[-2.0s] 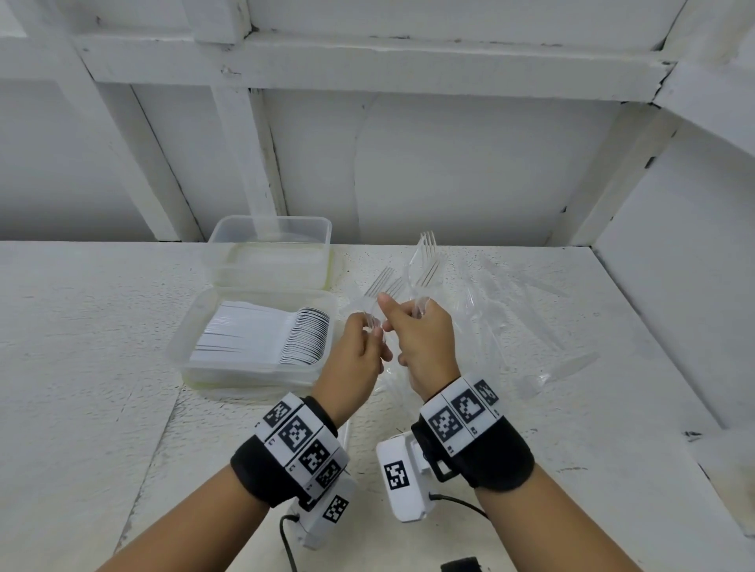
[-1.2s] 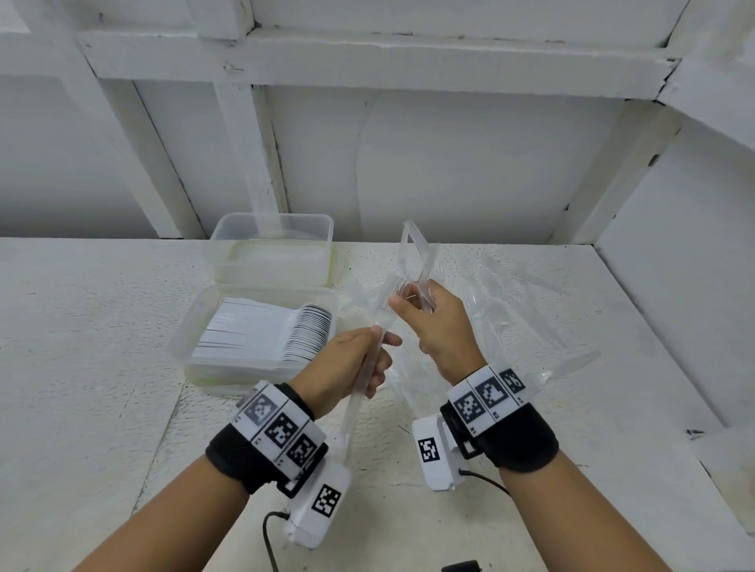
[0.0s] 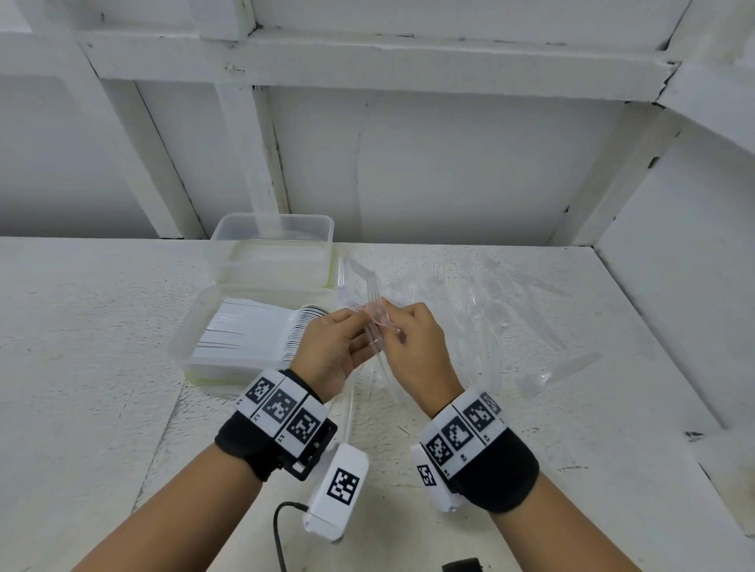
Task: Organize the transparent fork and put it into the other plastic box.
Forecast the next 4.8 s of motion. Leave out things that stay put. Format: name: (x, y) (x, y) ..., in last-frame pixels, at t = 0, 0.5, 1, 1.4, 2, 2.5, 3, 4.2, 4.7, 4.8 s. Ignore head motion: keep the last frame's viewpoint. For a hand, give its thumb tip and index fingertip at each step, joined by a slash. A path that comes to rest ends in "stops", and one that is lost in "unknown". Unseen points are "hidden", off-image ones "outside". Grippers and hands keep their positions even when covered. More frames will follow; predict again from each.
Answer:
bunch of clear plastic forks: (373, 328) (371, 333) (370, 336) (373, 343) (371, 342) (368, 343) (334, 306) (255, 253) (256, 258) (256, 260)
left hand: (374, 311)/(385, 315) (374, 318)/(382, 323) (367, 311)/(382, 321) (375, 318)/(381, 333) (378, 325)/(380, 337) (371, 323)/(376, 333) (340, 289)/(346, 293) (218, 245)/(214, 251) stops
right hand: (382, 312)/(380, 283) (385, 315)/(376, 310) (381, 318)/(368, 298) (376, 327)/(364, 307) (382, 314)/(387, 315) (377, 320)/(357, 306) (344, 336)/(355, 296) (279, 254)/(281, 250) (274, 255)/(278, 254) (279, 257)/(272, 266)

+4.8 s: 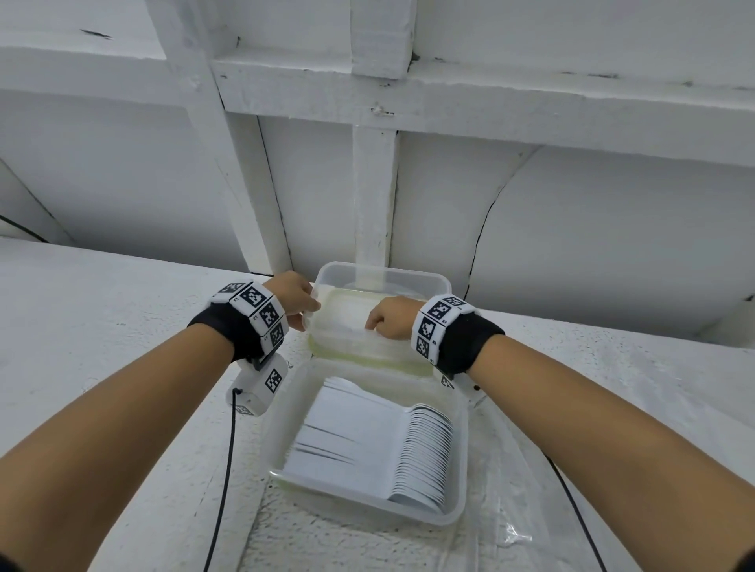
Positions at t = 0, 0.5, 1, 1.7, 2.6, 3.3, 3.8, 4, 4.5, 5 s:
clear plastic fork: hidden hidden hidden hidden (679, 515) outside outside outside outside hidden
left hand: (317, 306)/(316, 304) (322, 287)/(312, 279) (465, 557)/(450, 557) outside/(458, 565) outside outside outside outside outside outside
right hand: (383, 324)/(370, 328) (389, 312)/(380, 310) (498, 511)/(470, 483) (552, 555)/(534, 513) (666, 509)/(665, 520) (450, 555)/(425, 528) outside/(459, 547) outside/(438, 556) outside outside/(518, 535)

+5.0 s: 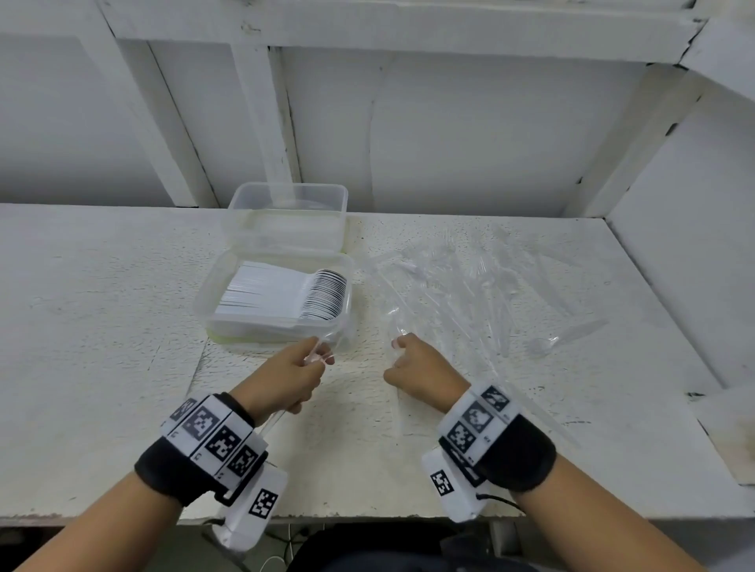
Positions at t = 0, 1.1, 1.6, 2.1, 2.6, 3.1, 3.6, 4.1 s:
bunch of clear plastic forks: (311, 359) (372, 331) (356, 338) (379, 343) (381, 328) (390, 321) (389, 324) (399, 321)
few clear plastic forks: hidden (459, 339) (450, 350) (471, 304) (441, 292) (428, 294) (431, 285) (422, 286)
left hand: (319, 365)/(335, 362) (380, 334)/(382, 338) (367, 341)/(369, 352) (387, 337)/(396, 341) (396, 322)/(393, 328) (406, 320)/(395, 319) (396, 307)/(413, 321) (403, 295)/(415, 300)
right hand: (389, 369)/(394, 339) (454, 339)/(470, 357) (443, 351)/(468, 361) (446, 286)/(456, 309) (423, 286)/(425, 307) (407, 287)/(416, 305) (416, 280)/(423, 273) (407, 286)/(405, 293)

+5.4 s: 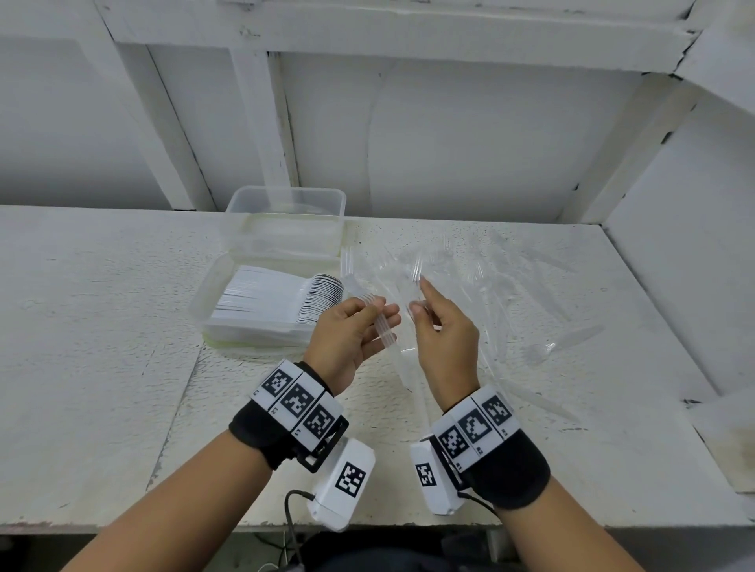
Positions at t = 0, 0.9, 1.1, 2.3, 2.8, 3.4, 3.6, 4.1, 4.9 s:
bunch of clear plastic forks: (382, 327) (387, 340) (388, 337) (330, 224) (297, 195) (275, 231) (273, 236) (273, 236) hidden
left hand: (381, 298)/(388, 304) (397, 314)/(400, 322) (395, 309)/(399, 315) (341, 227)/(349, 237) (227, 197)/(220, 210) (227, 212)/(229, 219) (227, 212)/(228, 219) (229, 195)/(224, 205) (420, 365)/(399, 382)
right hand: (417, 301)/(417, 276) (414, 301)/(398, 277) (407, 300)/(401, 291) (354, 237)/(350, 215) (312, 196)/(310, 191) (289, 226)/(300, 223) (286, 224)/(289, 234) (289, 205)/(288, 204) (438, 366)/(429, 360)

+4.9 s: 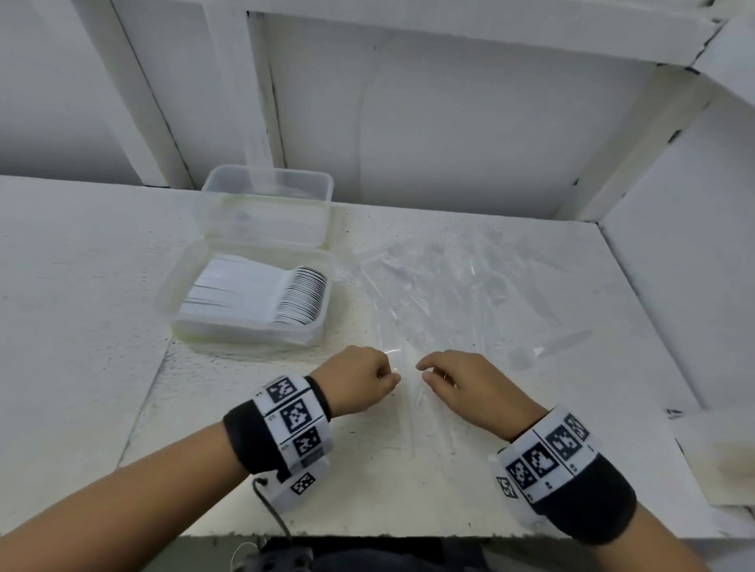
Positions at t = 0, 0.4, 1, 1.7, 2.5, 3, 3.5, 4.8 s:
bunch of clear plastic forks: hidden (375, 383) (364, 349) (411, 342) (390, 325) (361, 319) (329, 312) (314, 335)
few clear plastic forks: hidden hidden hidden (504, 364) (488, 371) (498, 334) (435, 309) (453, 324)
left hand: (403, 370)/(381, 386) (383, 369)/(371, 379) (374, 350)/(358, 367) (410, 354)/(390, 365) (410, 334)/(379, 346) (418, 330)/(401, 327) (337, 334)/(325, 346) (328, 341)/(326, 361)
right hand: (422, 371)/(413, 364) (436, 372)/(441, 384) (449, 384)/(449, 398) (499, 361)/(499, 382) (488, 377)/(489, 394) (486, 339)/(484, 346) (418, 318)/(433, 326) (463, 337)/(464, 347)

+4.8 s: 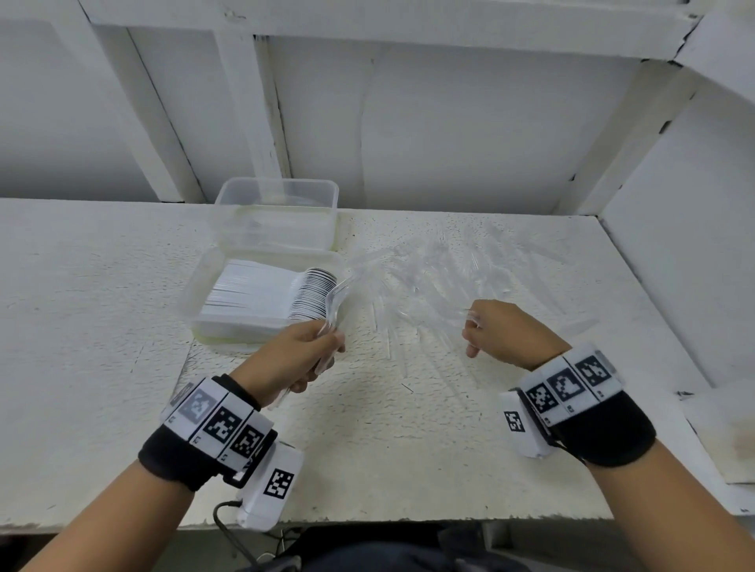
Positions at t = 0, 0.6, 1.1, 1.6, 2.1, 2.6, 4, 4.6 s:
bunch of clear plastic forks: (328, 328) (349, 337) (348, 340) (362, 349) (352, 341) (355, 330) (372, 329) (378, 330)
few clear plastic forks: (460, 315) (439, 294) (429, 252) (408, 286) (404, 288) (389, 313) hidden hidden
left hand: (341, 334)/(341, 352) (361, 326)/(367, 352) (352, 322)/(360, 340) (371, 320)/(394, 342) (359, 302)/(384, 315) (358, 306)/(377, 308) (370, 303)/(382, 314) (383, 303)/(393, 311)
right hand: (470, 327)/(472, 336) (418, 283)/(426, 301) (407, 273)/(398, 282) (377, 303)/(389, 298) (399, 297)/(398, 286) (380, 324)/(379, 294) (363, 327)/(361, 302) (390, 293)/(377, 282)

